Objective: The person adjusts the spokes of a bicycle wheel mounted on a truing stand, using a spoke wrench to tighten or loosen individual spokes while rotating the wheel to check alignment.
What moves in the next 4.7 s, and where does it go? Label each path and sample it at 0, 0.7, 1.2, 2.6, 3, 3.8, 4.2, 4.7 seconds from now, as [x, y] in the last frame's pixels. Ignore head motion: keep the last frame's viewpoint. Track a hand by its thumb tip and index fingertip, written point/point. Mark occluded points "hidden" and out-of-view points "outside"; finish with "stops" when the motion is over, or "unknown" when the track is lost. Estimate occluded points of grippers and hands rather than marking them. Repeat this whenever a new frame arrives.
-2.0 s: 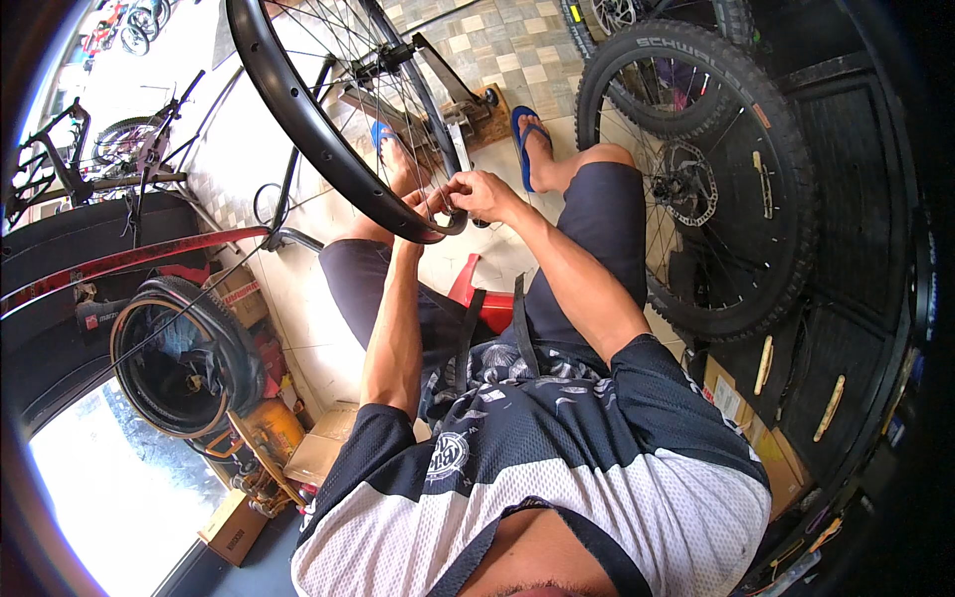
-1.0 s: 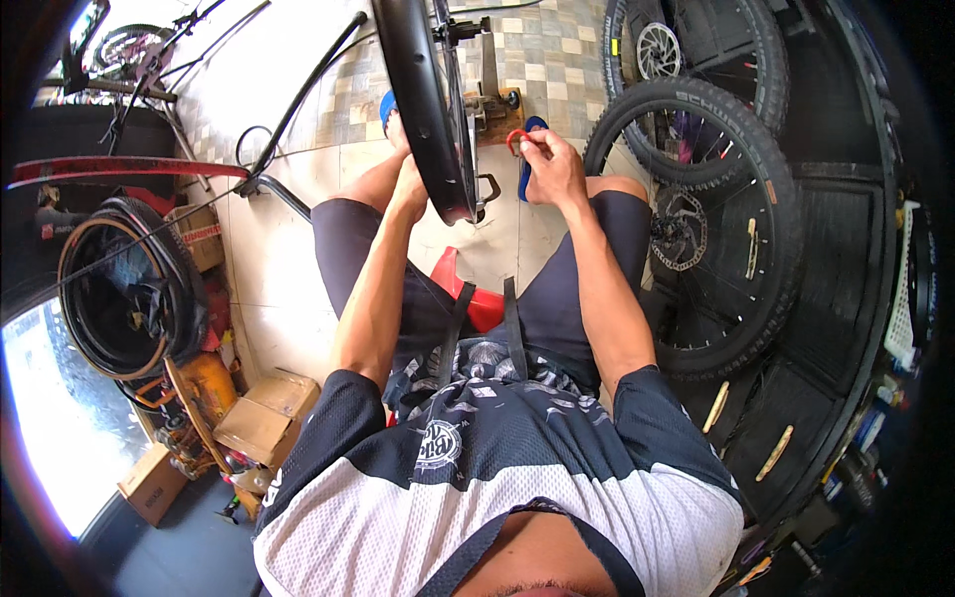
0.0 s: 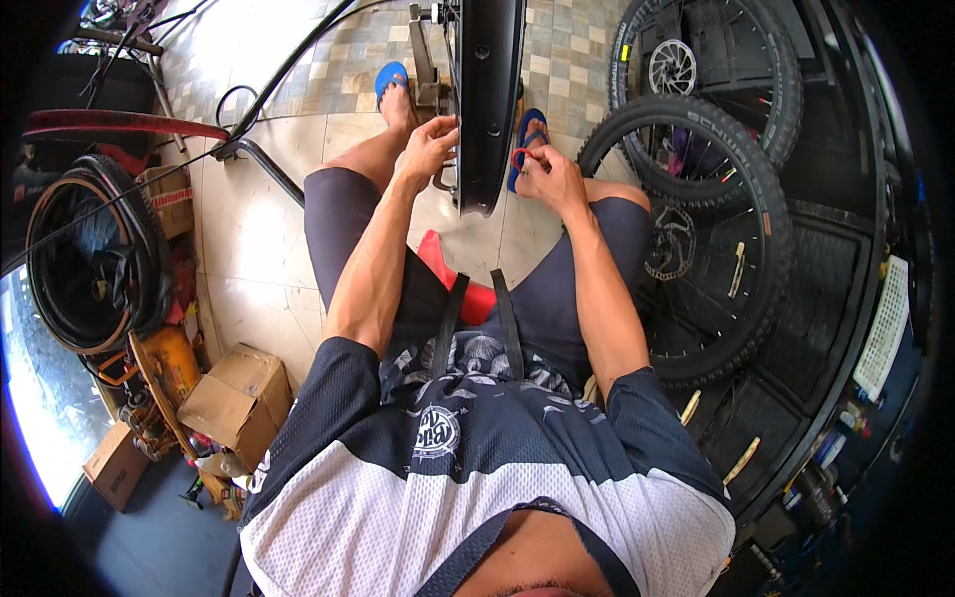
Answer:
black tireless bicycle wheel: [488, 72] [478, 80] [478, 78] [485, 86] [480, 71] [436, 15] [429, 10] [442, 15]
red spoke wrench: [521, 158] [521, 167] [521, 164] [517, 165] [516, 165] [518, 144] [500, 141] [470, 167]
left hand: [461, 128]/[464, 123] [448, 123]/[456, 125] [444, 108]/[455, 133] [421, 52]/[449, 73] [412, 89]/[430, 103] [422, 153]/[424, 156] [436, 145]/[428, 137] [457, 147]/[454, 142]
right hand: [528, 160]/[530, 156] [528, 168]/[532, 163] [525, 169]/[531, 164] [522, 170]/[527, 166] [520, 169]/[525, 165] [514, 146]/[516, 151] [502, 150]/[504, 150] [468, 171]/[474, 174]

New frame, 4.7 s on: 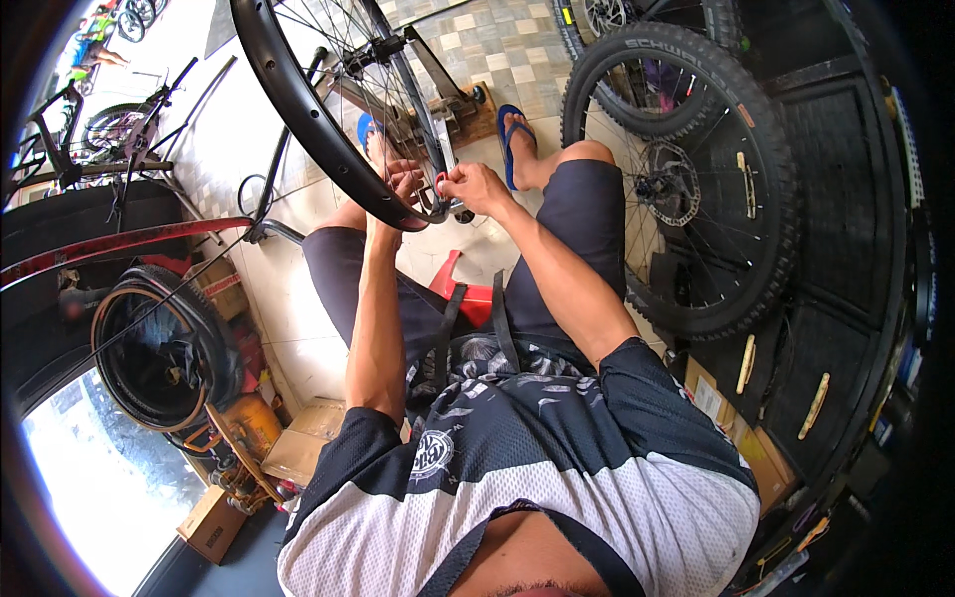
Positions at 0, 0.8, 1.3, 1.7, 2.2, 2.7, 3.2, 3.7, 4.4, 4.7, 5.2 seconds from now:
left hand: [414, 171]/[414, 167] [431, 179]/[429, 188] [436, 174]/[423, 187] [426, 169]/[430, 185] [429, 172]/[429, 191] [437, 173]/[429, 188] [428, 176]/[424, 180] [430, 180]/[429, 192] [429, 169]/[428, 181] [429, 177]/[428, 191] [438, 170]/[425, 187]

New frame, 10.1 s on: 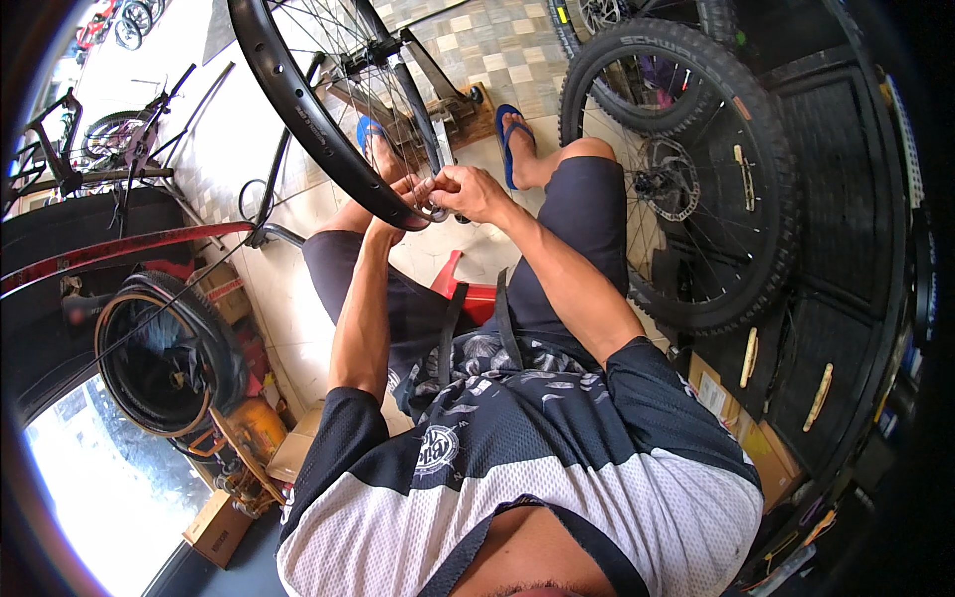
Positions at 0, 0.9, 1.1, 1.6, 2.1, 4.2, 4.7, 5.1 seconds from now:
left hand: [430, 177]/[425, 194] [427, 171]/[426, 176] [427, 170]/[430, 174] [425, 175]/[432, 187] [439, 171]/[427, 189] [427, 179]/[429, 191] [429, 172]/[431, 173] [423, 180]/[435, 187]

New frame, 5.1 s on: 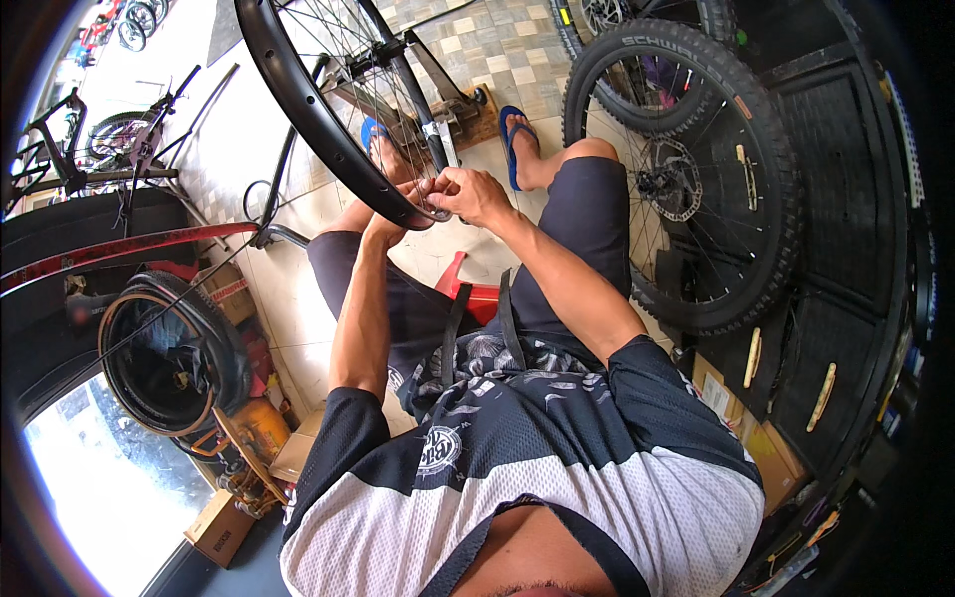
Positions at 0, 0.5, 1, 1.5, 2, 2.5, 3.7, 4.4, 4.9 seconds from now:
red spoke wrench: [433, 188] [443, 184] [437, 185] [442, 184] [446, 170] [439, 183] [438, 181] [445, 181] [447, 179]
left hand: [427, 181]/[439, 187] [440, 175]/[431, 190] [428, 173]/[438, 183] [438, 174]/[433, 191] [407, 164]/[415, 179] [436, 171]/[438, 179] [430, 168]/[435, 186] [441, 170]/[431, 191] [431, 175]/[428, 182]
right hand: [433, 198]/[440, 190] [442, 193]/[443, 186] [435, 197]/[445, 193] [439, 196]/[445, 190] [450, 178]/[457, 174] [438, 193]/[446, 189] [437, 196]/[445, 193] [438, 194]/[439, 191] [447, 187]/[458, 186]

